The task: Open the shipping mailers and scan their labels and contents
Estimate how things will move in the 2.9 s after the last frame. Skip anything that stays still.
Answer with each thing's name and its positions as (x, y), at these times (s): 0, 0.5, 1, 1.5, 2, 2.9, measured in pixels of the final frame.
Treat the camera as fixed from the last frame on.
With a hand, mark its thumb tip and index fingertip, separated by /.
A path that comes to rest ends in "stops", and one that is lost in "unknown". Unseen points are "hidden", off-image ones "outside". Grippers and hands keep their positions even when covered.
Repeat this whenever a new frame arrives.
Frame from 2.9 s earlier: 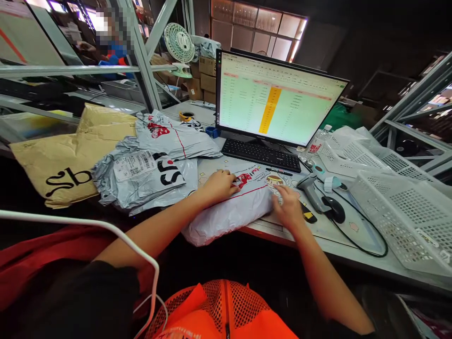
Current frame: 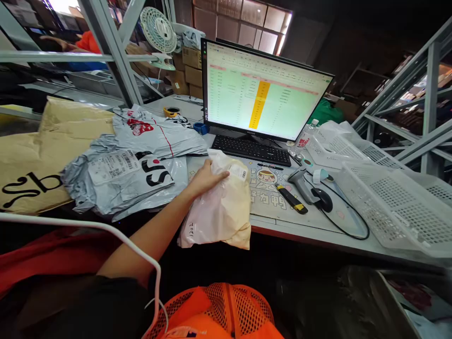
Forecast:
large cream and white packet: (219, 202) (220, 201) (224, 210) (224, 212) (223, 215) (225, 216)
grey barcode scanner: (302, 185) (302, 185) (303, 182) (298, 172) (293, 168) (298, 183)
left hand: (227, 172)/(214, 163) (227, 170)/(218, 156) (223, 179)/(218, 166) stops

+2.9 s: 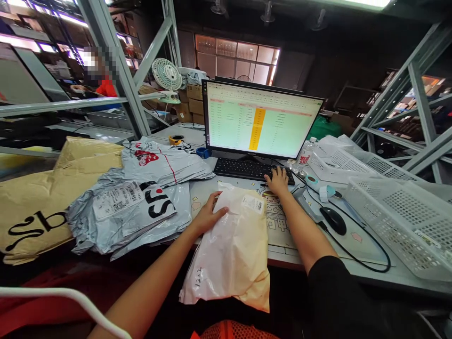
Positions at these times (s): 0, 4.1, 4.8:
crumpled grey mailer with black lettering: (124, 211) (115, 199) (214, 220)
left hand: (228, 207)/(222, 194) (105, 195)/(118, 199) (248, 246)/(244, 223)

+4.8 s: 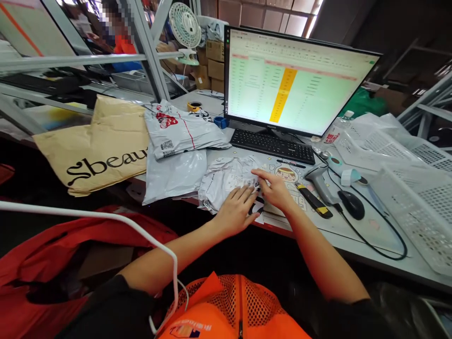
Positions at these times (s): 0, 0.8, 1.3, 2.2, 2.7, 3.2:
left hand: (257, 212)/(256, 192) (269, 228)/(270, 210) (269, 227)/(270, 210) (244, 222)/(252, 194) stops
right hand: (257, 179)/(249, 174) (309, 185)/(322, 180) unknown

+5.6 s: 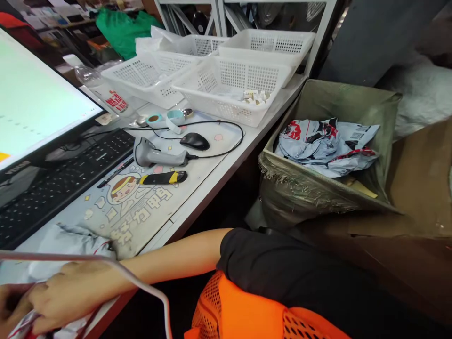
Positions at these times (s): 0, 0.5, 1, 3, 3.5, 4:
crumpled grey mailer with black lettering: hidden (59, 308) (56, 306) (90, 320) outside outside
clear plastic bag printed ABC: hidden hidden hidden (68, 304) outside outside

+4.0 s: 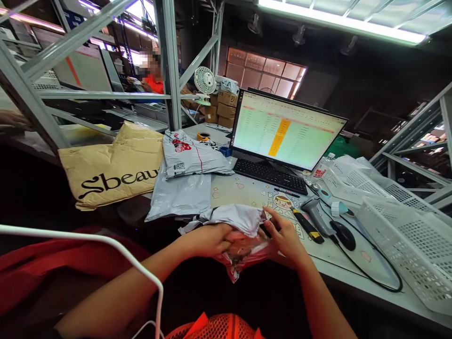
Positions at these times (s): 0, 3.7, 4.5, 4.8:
clear plastic bag printed ABC: (242, 246) (248, 208) stops
left hand: (228, 241)/(236, 232) (240, 187)/(234, 180) (244, 189)/(239, 192) (232, 174)/(227, 178)
right hand: (264, 220)/(261, 211) (345, 248)/(341, 236) (245, 215)/(252, 228) (259, 230)/(264, 243)

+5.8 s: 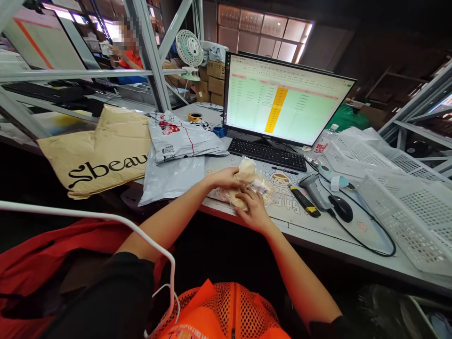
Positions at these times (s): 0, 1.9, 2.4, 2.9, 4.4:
grey barcode scanner: (314, 190) (314, 190) (314, 190) (314, 190) (299, 179)
clear plastic bag printed ABC: (233, 195) outside hidden hidden hidden
small yellow labelled packet: (253, 178) hidden (234, 181) (238, 189) (233, 186)
small yellow labelled packet: hidden hidden (256, 194) (237, 191) (237, 191)

